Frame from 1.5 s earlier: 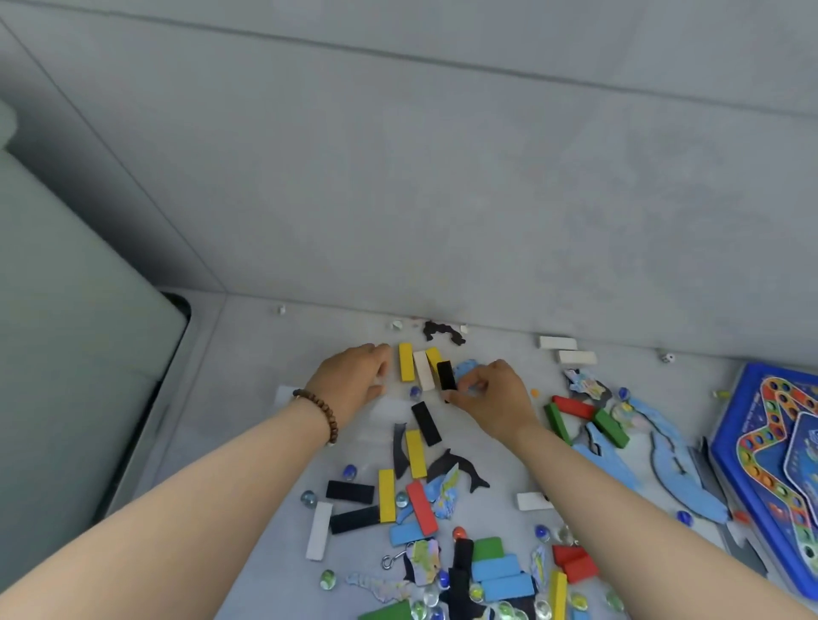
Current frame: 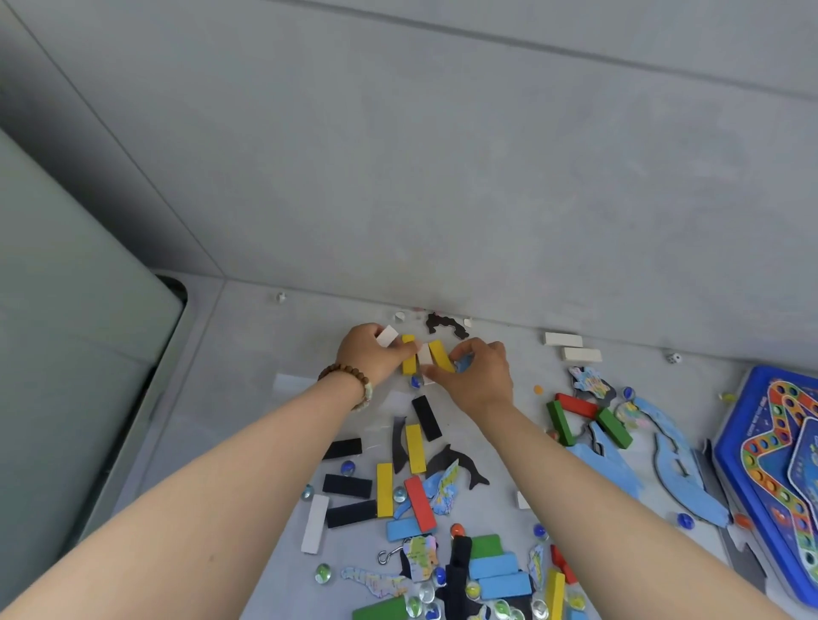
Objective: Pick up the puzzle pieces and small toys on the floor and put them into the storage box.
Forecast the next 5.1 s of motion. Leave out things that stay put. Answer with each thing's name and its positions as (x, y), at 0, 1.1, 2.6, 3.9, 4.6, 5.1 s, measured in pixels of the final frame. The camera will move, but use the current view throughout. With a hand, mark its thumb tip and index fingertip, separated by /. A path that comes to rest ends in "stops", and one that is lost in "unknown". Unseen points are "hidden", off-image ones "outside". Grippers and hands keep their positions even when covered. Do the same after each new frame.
yellow block: (409, 355) (344, 398) (282, 325) hidden hidden hidden
white block: (387, 336) (326, 397) (269, 312) hidden hidden hidden
white block: (424, 358) (422, 414) (409, 334) hidden hidden hidden
yellow block: (441, 357) (438, 412) (426, 332) hidden hidden hidden
black block: (343, 449) (343, 449) (331, 329) hidden hidden hidden
yellow block: (415, 449) (415, 449) (412, 397) hidden hidden hidden
teal glass marble: hidden hidden (184, 520) (184, 520) (188, 514) (269, 500)
left hand: (419, 340)/(401, 350) (349, 406)/(334, 391) (336, 351)/(310, 345) outside (197, 537)/(205, 503) (286, 500)/(291, 473)
right hand: (423, 362)/(450, 355) (419, 427)/(442, 408) (402, 362)/(415, 333) (284, 432)/(329, 273) (335, 501)/(347, 455) (340, 476)/(339, 463)

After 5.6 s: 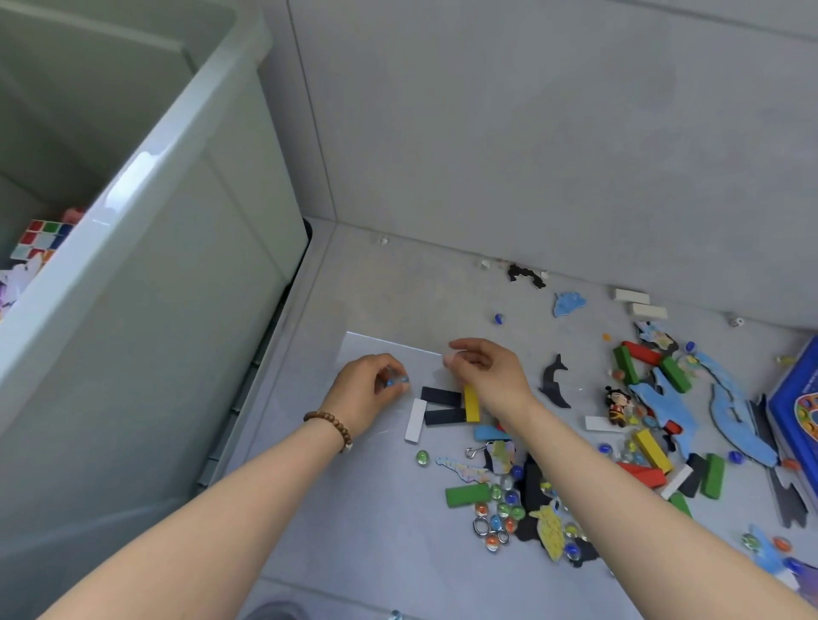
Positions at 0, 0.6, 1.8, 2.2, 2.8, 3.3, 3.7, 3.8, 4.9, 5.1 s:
teal glass marble: (394, 618) (394, 618) (394, 618) (394, 618) (394, 618) (394, 618) (394, 609) (397, 593) hidden hidden
left hand: (408, 381)/(405, 376) (401, 288)/(401, 284) (394, 232)/(387, 245) (413, 290)/(412, 291) (408, 569)/(402, 568) (397, 592)/(382, 593) (346, 520)/(347, 523) (347, 515)/(353, 517) (433, 454)/(421, 450) (430, 442)/(415, 453)
right hand: (448, 356)/(448, 345) (490, 316)/(498, 309) (484, 256)/(485, 261) (480, 279)/(472, 304) (483, 517)/(468, 520) (414, 614)/(413, 590) (392, 615)/(392, 598) (397, 599)/(395, 586) (475, 459)/(473, 488) (507, 456)/(509, 489)

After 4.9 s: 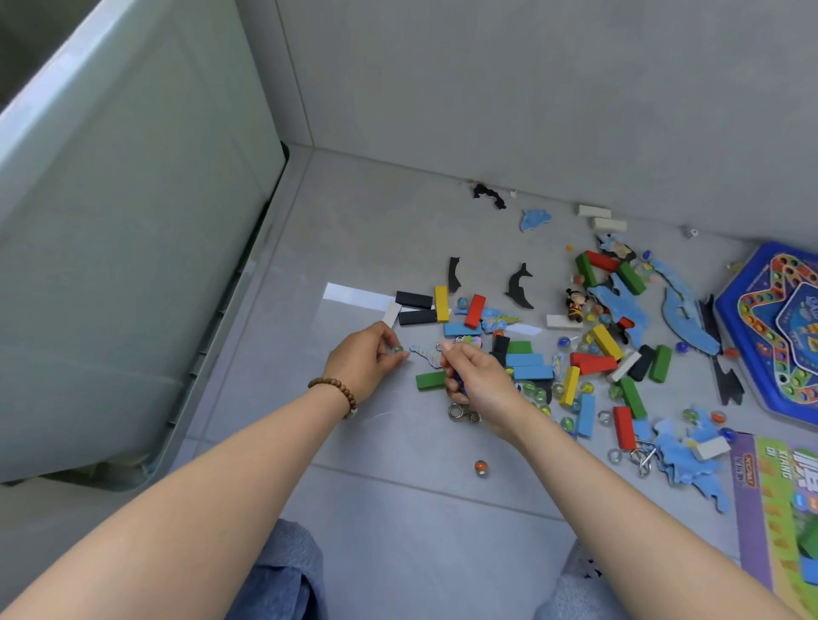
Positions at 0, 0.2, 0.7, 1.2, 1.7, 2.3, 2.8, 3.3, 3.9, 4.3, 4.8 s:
left hand: (406, 348)/(395, 345) (399, 323)/(385, 332) outside outside (110, 256)/(129, 167) (439, 470)/(429, 416) (484, 404)/(512, 426) (514, 405)/(510, 409) (520, 397)/(548, 421) (520, 409)/(536, 424) (504, 388)/(522, 406)
right hand: (441, 342)/(439, 366) (468, 331)/(468, 357) outside outside (457, 348)/(463, 249) (542, 541)/(532, 506) (520, 435)/(532, 417) (555, 430)/(557, 403) (545, 428)/(549, 406) (607, 459)/(608, 444) (549, 425)/(557, 409)

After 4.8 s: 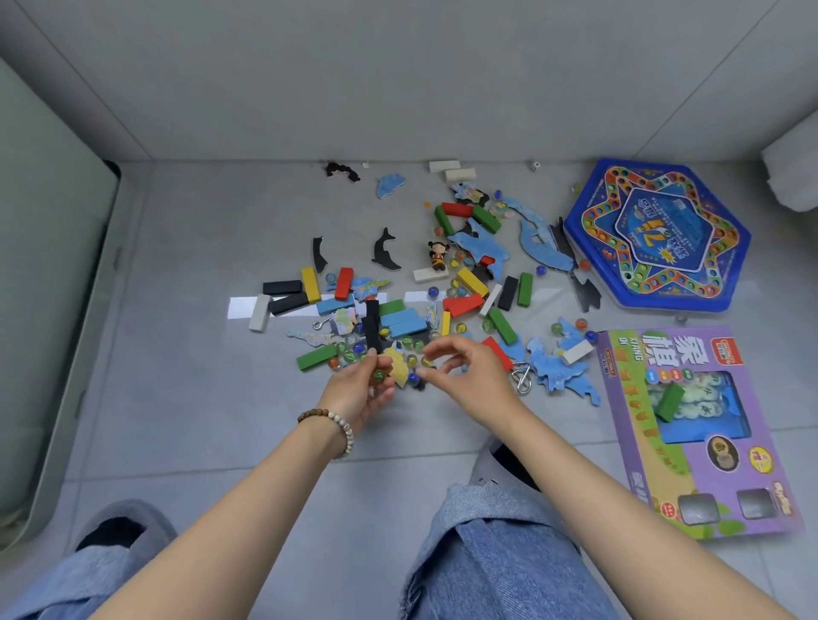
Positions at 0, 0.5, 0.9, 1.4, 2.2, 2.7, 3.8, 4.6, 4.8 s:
orange glass marble: hidden (276, 378) (276, 378) (276, 378) (238, 383) (220, 385) hidden hidden hidden
left hand: (375, 348)/(393, 360) (361, 345)/(387, 362) (392, 355)/(403, 356) (256, 319)/(242, 358) (257, 374)/(253, 372) (248, 378)/(246, 382) outside (107, 243)/(105, 201) (223, 298)/(211, 269)
right hand: (416, 370)/(421, 353) (385, 367)/(390, 349) (473, 357)/(470, 343) (448, 343)/(451, 334) (301, 369)/(307, 360) (302, 372)/(309, 364) outside (284, 269)/(287, 219) (324, 299)/(329, 262)

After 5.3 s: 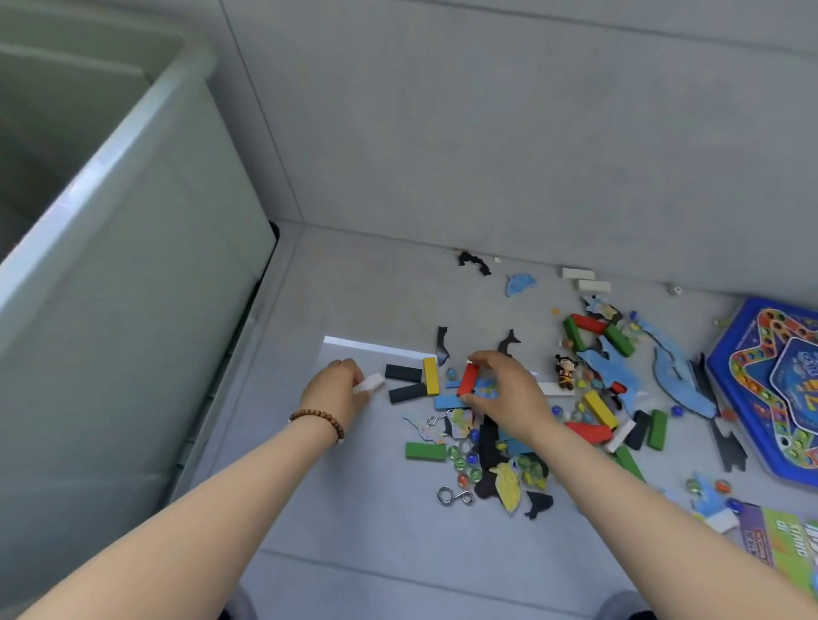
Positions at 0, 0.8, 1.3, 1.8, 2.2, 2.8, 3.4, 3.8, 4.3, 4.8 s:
white block: (368, 384) (392, 376) (382, 365) (214, 192) hidden hidden hidden hidden hidden hidden
black block: (403, 373) (390, 366) (377, 356) (185, 197) hidden hidden hidden hidden hidden hidden
black block: (408, 392) (400, 384) (392, 371) (231, 198) hidden hidden hidden hidden hidden hidden
red block: (468, 380) (432, 374) (429, 371) (337, 207) outside hidden hidden hidden hidden hidden
curved black puzzle piece: (442, 344) (442, 344) (442, 344) (442, 344) (442, 344) (442, 344) (442, 344) (445, 345) (439, 282) (411, 264)
black dolphin puzzle piece: (507, 343) (507, 343) (507, 343) (507, 343) (507, 343) (507, 343) (507, 343) (509, 343) (456, 290) (426, 279)
left hand: (368, 383)/(361, 380) (392, 378)/(383, 357) (382, 369)/(371, 351) (216, 215)/(188, 193) outside (274, 232)/(264, 185) (450, 340)/(433, 321) (451, 346)/(441, 323) (454, 285)/(463, 291) (429, 265)/(434, 267)
right hand: (461, 395)/(469, 357) (430, 387)/(428, 351) (421, 383)/(423, 345) (326, 247)/(325, 174) outside (441, 310)/(446, 261) (502, 364)/(511, 349) (503, 363)/(512, 350) (470, 288)/(469, 289) (481, 268)/(487, 265)

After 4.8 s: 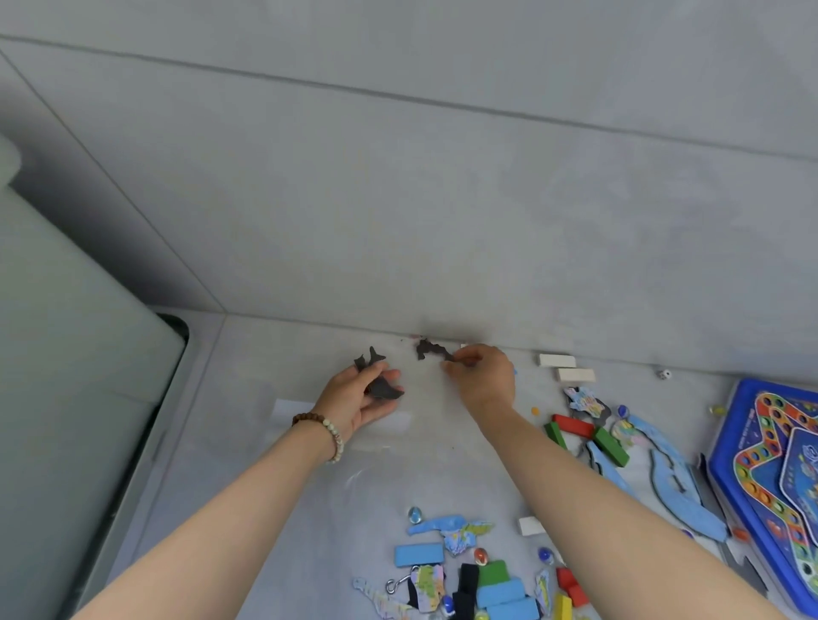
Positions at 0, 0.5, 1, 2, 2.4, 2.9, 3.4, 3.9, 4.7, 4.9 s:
curved black puzzle piece: (360, 364) (411, 366) hidden hidden hidden hidden hidden hidden hidden hidden
black dolphin puzzle piece: (380, 382) (426, 384) (432, 391) (463, 368) (435, 369) outside hidden hidden hidden hidden
jagged black puzzle piece: (433, 349) (434, 396) (435, 402) (470, 392) (441, 395) hidden hidden hidden hidden hidden
small blue puzzle piece: (493, 372) (493, 372) (488, 373) (488, 385) (459, 387) outside hidden hidden hidden hidden
white block: (556, 360) (556, 360) (556, 360) (559, 358) (551, 358) outside hidden hidden hidden hidden
white block: (575, 375) (575, 375) (575, 375) (564, 368) (560, 365) outside hidden hidden hidden hidden
left hand: (383, 364)/(389, 366) (429, 368)/(441, 368) (436, 361)/(448, 373) (476, 366)/(486, 366) (445, 366)/(455, 367) outside unknown
right hand: (446, 361)/(453, 358) (462, 380)/(467, 383) (492, 374)/(508, 370) (540, 355)/(581, 357) (537, 361)/(559, 355) outside outside outside/(490, 513) (477, 554)/(478, 537) (479, 548)/(478, 536)

